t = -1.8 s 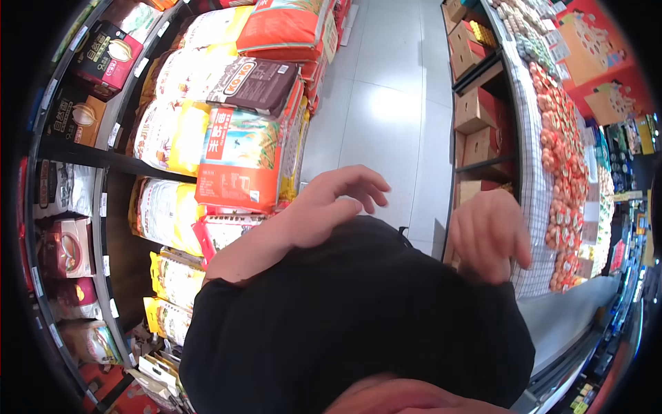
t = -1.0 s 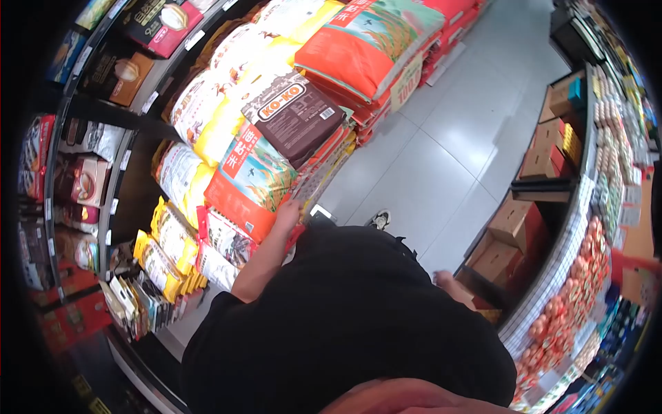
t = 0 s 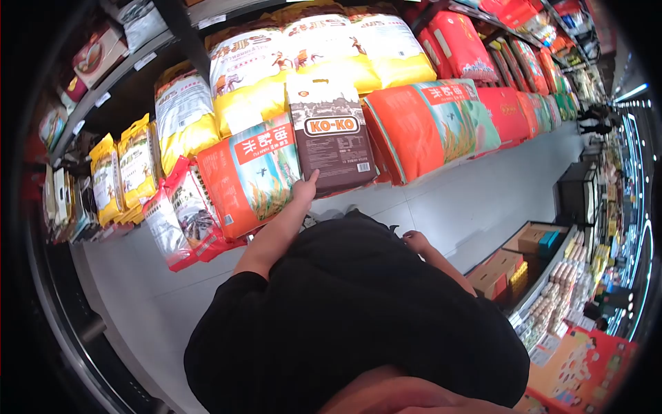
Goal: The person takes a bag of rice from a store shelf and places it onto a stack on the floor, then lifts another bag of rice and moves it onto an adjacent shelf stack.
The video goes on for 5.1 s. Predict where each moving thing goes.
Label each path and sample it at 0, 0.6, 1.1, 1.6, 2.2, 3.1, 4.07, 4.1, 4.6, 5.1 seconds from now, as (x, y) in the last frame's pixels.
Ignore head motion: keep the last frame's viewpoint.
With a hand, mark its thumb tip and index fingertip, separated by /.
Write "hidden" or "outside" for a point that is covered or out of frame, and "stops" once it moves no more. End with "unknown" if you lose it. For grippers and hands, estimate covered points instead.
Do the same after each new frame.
brown and cream KO-KO rice bag: (331, 135) (320, 148) (301, 162) (295, 165) (287, 180) (277, 204) (228, 346) (226, 346) (181, 349) (143, 335)
left hand: (317, 171)/(308, 180) (284, 172)/(277, 185) (259, 196)/(248, 203) (270, 207)/(273, 209) (254, 220)/(255, 224) (257, 256)/(261, 258) (246, 379)/(248, 369) (244, 379)/(246, 370) (202, 378)/(208, 371) (160, 367)/(168, 364)
right hand: (401, 238)/(402, 237) (351, 144)/(362, 139) (332, 151)/(341, 153) (332, 161)/(332, 164) (323, 128)/(329, 128) (285, 151)/(295, 151) (203, 315)/(207, 309) (202, 316)/(205, 310) (159, 319)/(163, 311) (127, 305)/(131, 300)

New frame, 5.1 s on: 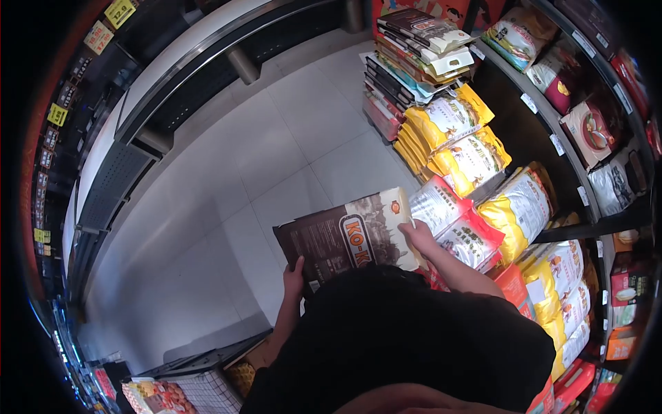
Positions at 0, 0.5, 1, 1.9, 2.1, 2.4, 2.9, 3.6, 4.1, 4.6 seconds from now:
brown and cream KO-KO rice bag: (350, 238) (332, 180) (333, 151) (388, 50) (410, 47) (430, 57) stops
left hand: (301, 257)/(301, 259) (273, 167)/(275, 174) (281, 130)/(283, 138) (351, 7)/(349, 18) outside/(372, 8) (395, 4)/(389, 8) (387, 9)/(393, 13) (395, 8)/(400, 13) stops
right hand: (402, 226)/(403, 227) (367, 167)/(368, 174) (362, 134)/(363, 141) (424, 19)/(423, 27) (436, 18)/(437, 29) (455, 29)/(455, 36) (465, 39)/(463, 44) stops

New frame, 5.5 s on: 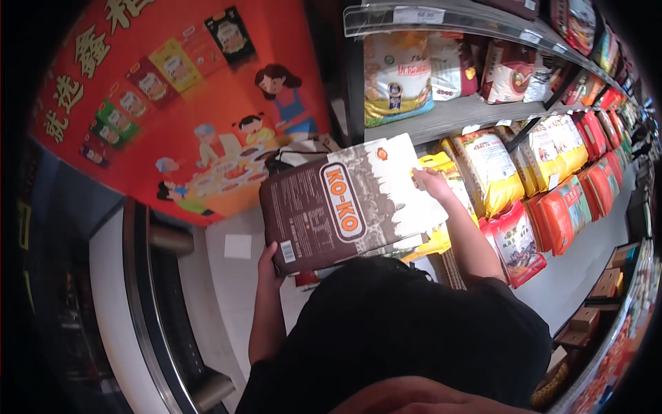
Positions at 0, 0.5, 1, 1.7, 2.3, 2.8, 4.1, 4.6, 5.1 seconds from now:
brown and cream KO-KO rice bag: (346, 203) (347, 200) (345, 197) (322, 174) (322, 174) (322, 174) (322, 174) hidden hidden
left hand: (274, 243)/(279, 233) (302, 248)/(283, 215) (342, 259)/(336, 229) (462, 356)/(469, 346) (423, 337)/(415, 330) (497, 314)/(492, 308) (560, 293)/(556, 291) (582, 257)/(577, 255) (589, 257)/(584, 255)
right hand: (412, 170)/(412, 176) (421, 208)/(434, 188) (409, 256)/(411, 245) (453, 390)/(454, 390) (445, 402)/(442, 401) (510, 393)/(507, 394) (572, 343)/(568, 344) (579, 334)/(576, 336) (584, 319)/(581, 322)

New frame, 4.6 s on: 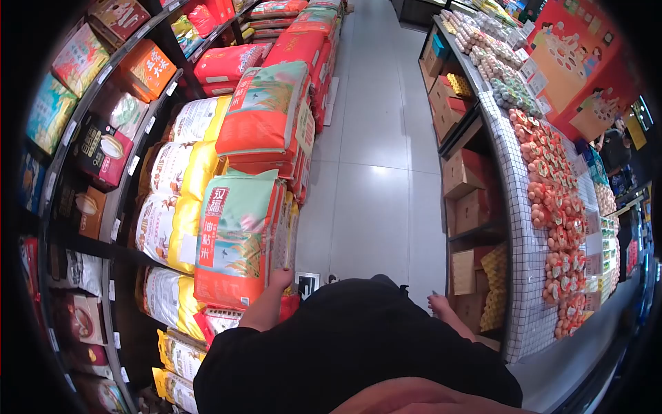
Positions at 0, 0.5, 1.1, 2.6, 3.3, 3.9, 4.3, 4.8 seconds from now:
left hand: (292, 270)/(290, 271) (308, 248)/(302, 251) (304, 114)/(297, 113) (263, 79)/(251, 78) (309, 40)/(302, 37) (322, 25)/(318, 24) (328, 22)/(323, 19) (332, 24)/(321, 23)
right hand: (428, 297)/(427, 300) (424, 258)/(425, 262) (420, 167)/(420, 170) (361, 73)/(362, 76) (397, 76)/(398, 80) (393, 52)/(394, 56) (386, 39)/(387, 42) (396, 45)/(398, 49)

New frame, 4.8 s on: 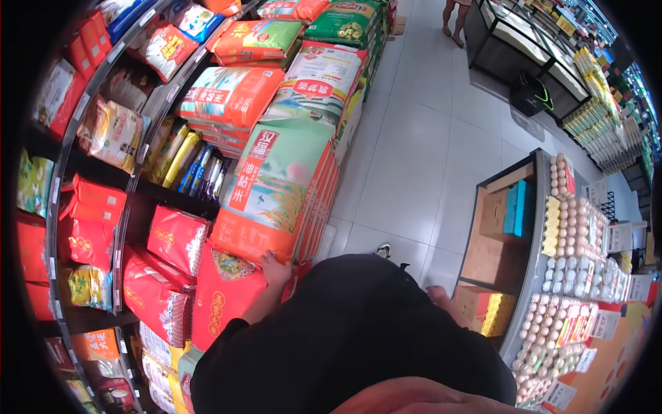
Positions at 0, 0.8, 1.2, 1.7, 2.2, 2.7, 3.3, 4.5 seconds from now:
left hand: (288, 262)/(265, 249) (318, 155)/(295, 146) (334, 96)/(318, 88) (334, 99)/(318, 91) (340, 90)/(319, 94) (339, 87)/(319, 90) (336, 88)/(320, 94) (380, 80)/(378, 89)
right hand: (424, 289)/(425, 291) (449, 207)/(451, 211) (450, 145)/(449, 149) (463, 145)/(462, 146) (431, 65)/(431, 69) (408, 59)/(410, 62) (345, 38)/(343, 37) (316, 43)/(303, 43)

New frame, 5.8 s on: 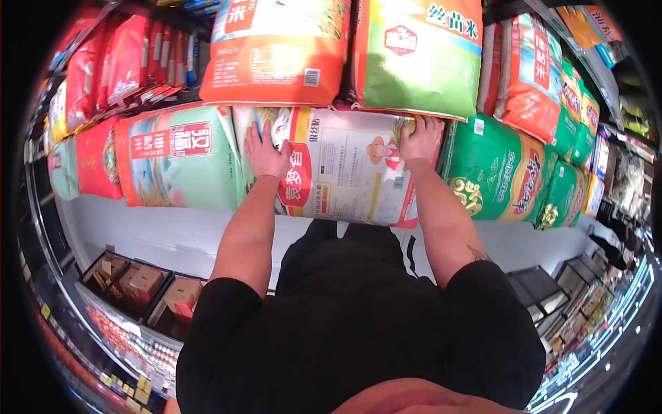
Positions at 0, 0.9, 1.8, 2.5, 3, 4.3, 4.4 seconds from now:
large white rice sack with red end and red label: (339, 167) (334, 162) (334, 162) (333, 162) (339, 172) (310, 194) (310, 194)
left hand: (285, 141)/(267, 122) (285, 141)/(265, 121) (284, 142)/(266, 121) (284, 142)/(265, 121) (289, 171)/(267, 154) (257, 303)/(256, 299) (255, 305)/(255, 302)
right hand: (406, 123)/(417, 114) (406, 124)/(419, 116) (406, 124)/(419, 116) (407, 123)/(419, 116) (406, 125)/(417, 116) (302, 200)/(305, 181) (284, 210)/(283, 192)

